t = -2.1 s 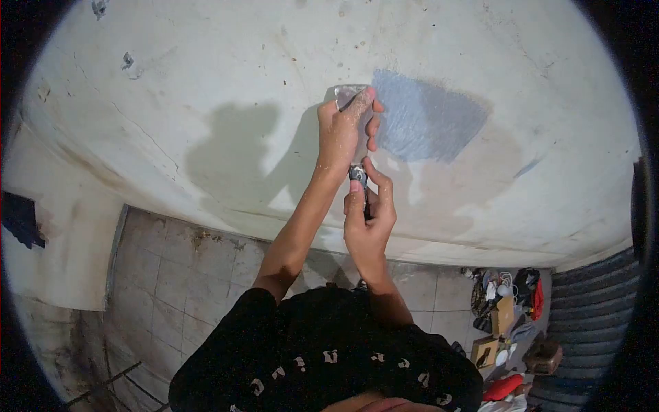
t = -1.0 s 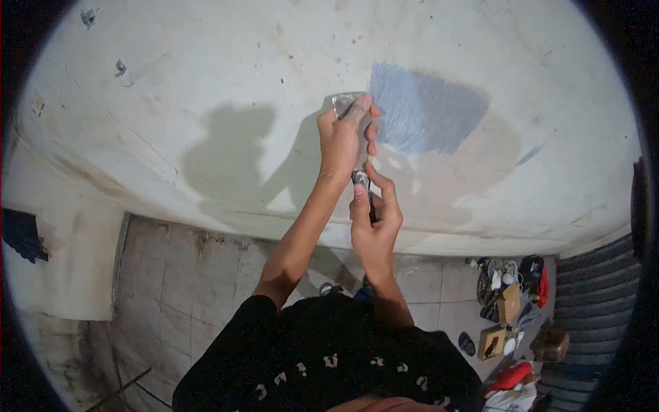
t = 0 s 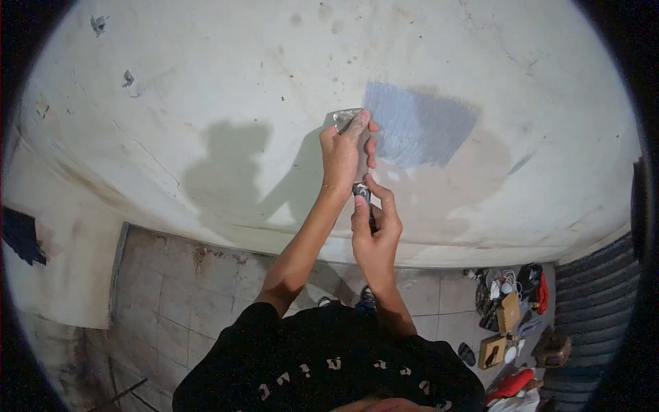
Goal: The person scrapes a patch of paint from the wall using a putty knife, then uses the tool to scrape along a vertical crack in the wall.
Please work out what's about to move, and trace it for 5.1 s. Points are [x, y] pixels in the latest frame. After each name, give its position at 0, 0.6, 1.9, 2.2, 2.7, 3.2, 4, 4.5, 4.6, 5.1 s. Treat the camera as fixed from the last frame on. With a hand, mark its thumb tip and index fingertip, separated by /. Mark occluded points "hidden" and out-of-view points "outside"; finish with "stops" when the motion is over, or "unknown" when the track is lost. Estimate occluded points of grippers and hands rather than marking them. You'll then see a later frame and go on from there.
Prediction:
metal putty knife with black handle: [360, 173] [354, 167] [354, 156] [351, 171] [349, 223] [361, 204] [354, 194] [351, 191] stops
left hand: [368, 103]/[374, 121] [361, 106]/[368, 124] [360, 96]/[367, 117] [356, 103]/[364, 122] [348, 175]/[349, 187] [348, 158]/[365, 162] [357, 142]/[362, 156] [357, 132]/[361, 150] stops
right hand: [360, 191]/[367, 171] [355, 197]/[361, 176] [355, 189]/[361, 169] [352, 195]/[357, 178] [355, 239]/[361, 221] [368, 223]/[367, 201] [358, 215]/[358, 196] [354, 208]/[356, 189] stops

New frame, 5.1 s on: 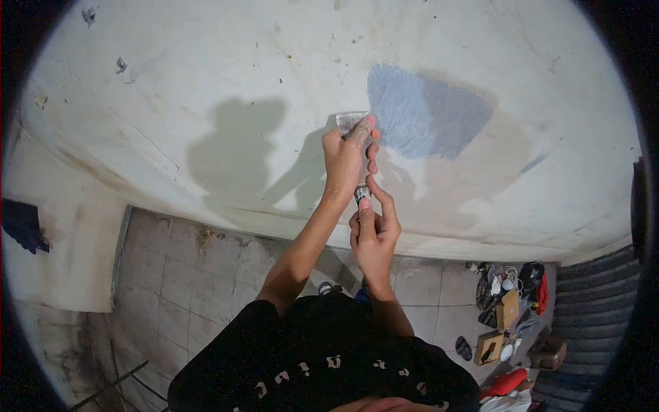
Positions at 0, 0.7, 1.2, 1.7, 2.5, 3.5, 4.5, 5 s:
metal putty knife with black handle: [361, 177] [363, 178] [362, 166] [360, 161] [357, 165] [356, 164] [358, 158] [363, 152]
left hand: [372, 118]/[375, 138] [371, 114]/[375, 133] [371, 96]/[376, 118] [367, 94]/[374, 114] [367, 99]/[372, 120] [367, 96]/[372, 117] [372, 85]/[375, 107] [383, 78]/[384, 100]
right hand: [365, 201]/[367, 179] [365, 200]/[368, 178] [366, 192]/[368, 170] [363, 188]/[365, 163] [358, 194]/[363, 170] [358, 189]/[363, 166] [360, 182]/[366, 158] [363, 179]/[371, 154]

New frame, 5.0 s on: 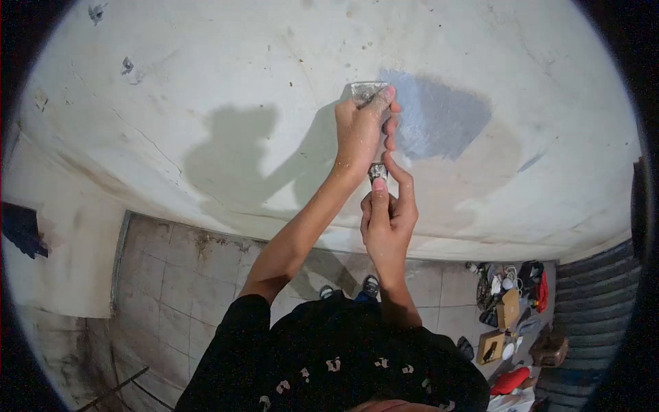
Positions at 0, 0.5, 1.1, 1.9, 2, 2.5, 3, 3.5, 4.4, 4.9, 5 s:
metal putty knife with black handle: [378, 152] [391, 162] [399, 289] [433, 273] [436, 282] [422, 263] [394, 228] [408, 191] [380, 168] [383, 175] [396, 175]
left hand: [397, 81]/[396, 103] [414, 93]/[414, 111] [302, 285]/[300, 284] [339, 313]/[345, 314] [340, 322]/[348, 322] [343, 352]/[348, 352] [345, 246]/[347, 245] [403, 163]/[407, 159] [373, 117]/[385, 129] [383, 123]/[394, 138] [400, 124]/[409, 142]
right hand: [379, 178]/[385, 154] [391, 185]/[396, 163] [392, 297]/[394, 300] [432, 279]/[431, 285] [434, 282]/[433, 289] [425, 305]/[431, 303] [407, 245]/[404, 238] [417, 211]/[410, 199] [385, 204]/[387, 172] [384, 212]/[391, 181] [393, 213]/[400, 185]

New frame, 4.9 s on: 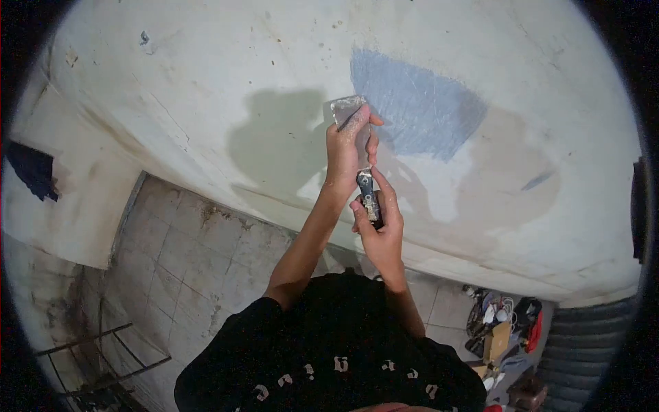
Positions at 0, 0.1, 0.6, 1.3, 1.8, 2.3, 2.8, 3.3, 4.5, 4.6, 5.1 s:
metal putty knife with black handle: [362, 163] [376, 165] [427, 202] [442, 201] [440, 204] [438, 205] [445, 195] [445, 198] [438, 204] [435, 207] [439, 204]
left hand: [367, 107]/[380, 125] [385, 110]/[396, 132] [452, 158]/[452, 177] [466, 154]/[462, 177] [464, 159]/[458, 180] [464, 161]/[457, 180] [470, 155]/[463, 174] [472, 151]/[465, 174] [463, 163]/[457, 181] [461, 162]/[455, 180] [470, 155]/[461, 178]
right hand: [358, 203]/[373, 172] [368, 206]/[382, 178] [415, 227]/[430, 210] [432, 226]/[443, 209] [430, 229]/[440, 213] [429, 228]/[439, 213] [432, 226]/[438, 213] [432, 225]/[441, 212] [428, 229]/[438, 216] [426, 231]/[436, 218] [432, 220]/[442, 207]

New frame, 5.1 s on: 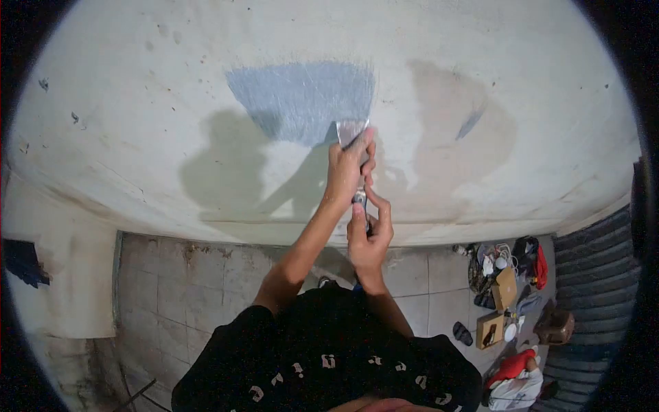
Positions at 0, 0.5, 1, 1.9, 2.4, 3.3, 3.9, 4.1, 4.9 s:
metal putty knife with black handle: [359, 181] [365, 174] [369, 163] [377, 138] [319, 210] [254, 152] [312, 248] [307, 268] [339, 285]
left hand: [373, 124]/[373, 149] [374, 123]/[376, 145] [378, 114]/[379, 139] [380, 79]/[387, 107] [299, 174]/[312, 182] [227, 106]/[254, 114] [298, 229]/[307, 233] [293, 251]/[302, 254] [325, 274]/[329, 275]
right hand: [359, 199]/[367, 183] [365, 201]/[371, 185] [365, 200]/[373, 182] [374, 174]/[383, 152] [326, 237]/[327, 219] [268, 180]/[265, 163] [325, 265]/[329, 258] [323, 283]/[323, 275] [350, 299]/[346, 298]

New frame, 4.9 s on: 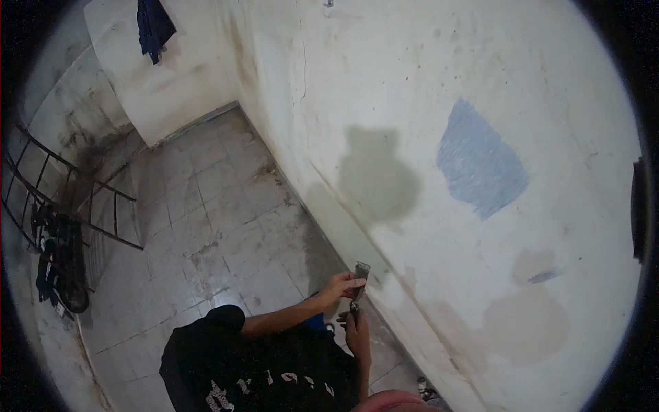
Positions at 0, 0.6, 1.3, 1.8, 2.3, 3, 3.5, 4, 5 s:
metal putty knife with black handle: [356, 297] [327, 252] [236, 153] [245, 105] [224, 90] [226, 57] [230, 31] stops
left hand: [360, 278]/[360, 283] [317, 230]/[320, 238] [225, 135]/[235, 144] [235, 95]/[239, 103] [218, 85]/[219, 90] [225, 51]/[229, 57] [233, 21]/[239, 25] stops
right hand: [350, 314]/[347, 311] [326, 265]/[323, 265] [235, 162]/[234, 170] [247, 112]/[248, 116] [226, 95]/[227, 98] [223, 58]/[227, 57] [227, 36]/[232, 32] stops

